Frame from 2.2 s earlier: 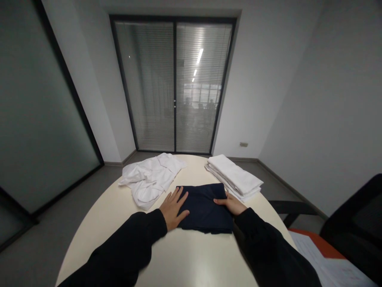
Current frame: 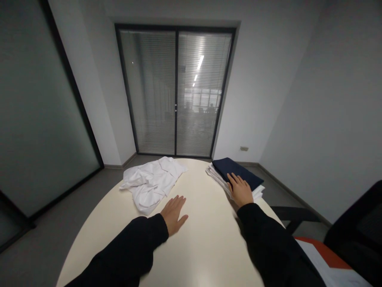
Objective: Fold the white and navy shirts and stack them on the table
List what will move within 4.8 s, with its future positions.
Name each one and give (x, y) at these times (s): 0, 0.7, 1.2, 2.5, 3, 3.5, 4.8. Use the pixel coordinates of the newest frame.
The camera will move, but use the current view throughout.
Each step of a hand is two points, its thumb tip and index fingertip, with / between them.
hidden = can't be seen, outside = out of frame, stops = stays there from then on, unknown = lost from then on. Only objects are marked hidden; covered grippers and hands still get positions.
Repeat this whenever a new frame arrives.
loose white shirt: (149, 185) (150, 180) (151, 177) (168, 189) (169, 189) (171, 190) (188, 223)
left hand: (185, 216)/(185, 200) (154, 189)/(147, 177) (140, 182)/(137, 175) (144, 190)/(130, 184) (135, 187)/(126, 186) (145, 180)/(147, 177) (169, 195)/(168, 187)
right hand: (230, 182)/(228, 174) (217, 202)/(210, 196) (218, 202)/(210, 196) (210, 198)/(207, 192) (208, 200)/(207, 196) (209, 201)/(206, 198) (205, 231)/(199, 202)

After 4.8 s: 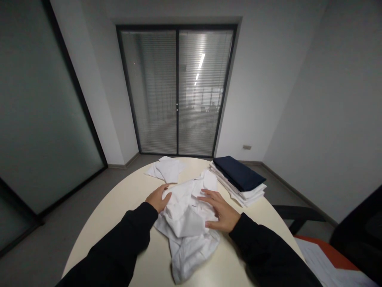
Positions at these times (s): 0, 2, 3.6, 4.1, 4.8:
loose white shirt: (188, 221) (192, 220) (198, 220) (202, 212) (196, 216)
left hand: (169, 193)/(169, 186) (166, 182)/(166, 174) (188, 171)/(190, 169) (187, 178)/(182, 173) (182, 168)/(188, 165)
right hand: (205, 228)/(199, 200) (218, 212)/(209, 213) unknown

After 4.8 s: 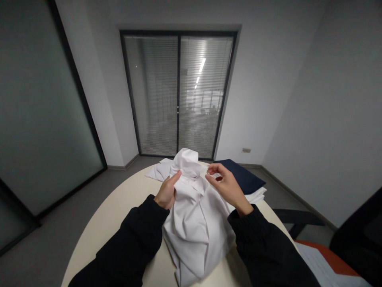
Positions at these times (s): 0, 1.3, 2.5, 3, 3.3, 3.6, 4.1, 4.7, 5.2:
loose white shirt: (196, 218) (200, 206) (193, 213) (191, 207) (195, 212) (197, 208) (200, 199) (197, 203) (201, 198)
left hand: (183, 171)/(189, 168) (184, 183)/(188, 179) (166, 181)/(167, 171) (162, 178)/(158, 169) (161, 187)/(155, 188) (156, 178)/(154, 174) (148, 175)/(146, 172) (165, 197)/(160, 181) (157, 166)/(158, 164)
right hand: (205, 176)/(206, 170) (228, 167)/(226, 159) (220, 194)/(219, 190) (215, 183)/(214, 171) (222, 200)/(229, 197) (232, 196)/(228, 193) (243, 180)/(242, 169) (218, 217)/(208, 201) (232, 198)/(227, 199)

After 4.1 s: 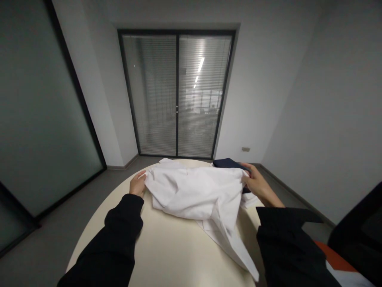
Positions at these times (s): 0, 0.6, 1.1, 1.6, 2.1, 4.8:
loose white shirt: (199, 197) (196, 201) (200, 196) (199, 197) (198, 192) (182, 222)
left hand: (147, 174)/(145, 171) (164, 195)/(158, 180) (155, 165)/(157, 162) (176, 183)/(165, 165) (175, 183)/(162, 167) (161, 179)/(163, 171)
right hand: (242, 178)/(240, 166) (216, 214)/(207, 199) (231, 196)/(226, 197) (211, 203)/(204, 202) (189, 213)/(189, 213) unknown

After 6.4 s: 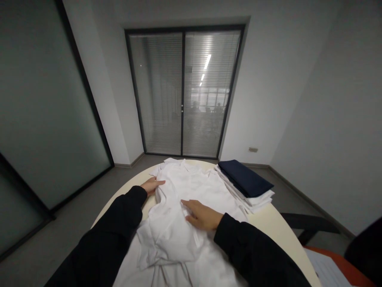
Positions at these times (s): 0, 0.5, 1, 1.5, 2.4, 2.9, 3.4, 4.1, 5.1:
loose white shirt: (185, 226) (183, 230) (182, 233) (181, 233) (182, 236) (183, 237) (183, 237) (183, 237) (183, 225)
left hand: (166, 181)/(164, 180) (152, 181)/(152, 185) (148, 189)/(142, 185) (148, 192)/(148, 187) (149, 201)/(147, 201) (148, 200)/(148, 186) unknown
right hand: (187, 219)/(182, 201) (205, 222)/(208, 204) (213, 226)/(210, 210) (207, 269)/(192, 234) outside/(215, 279) (211, 262)/(210, 241) (207, 263)/(199, 229) (206, 242)/(205, 210) (206, 234)/(202, 208)

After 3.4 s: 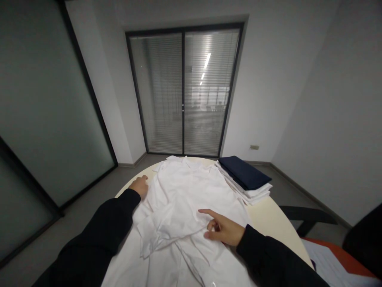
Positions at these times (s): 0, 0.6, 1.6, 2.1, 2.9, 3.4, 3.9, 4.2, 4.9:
loose white shirt: (186, 222) (186, 223) (186, 215) (186, 213) (187, 209) (187, 209) (187, 211) (188, 211) (187, 218)
right hand: (208, 241)/(200, 215) (206, 224)/(206, 197) (207, 219)/(203, 198) (210, 211)/(209, 191) (207, 208)/(206, 191) (208, 208)/(206, 192) (211, 208)/(209, 190) (213, 208)/(211, 190) (224, 240)/(216, 200)

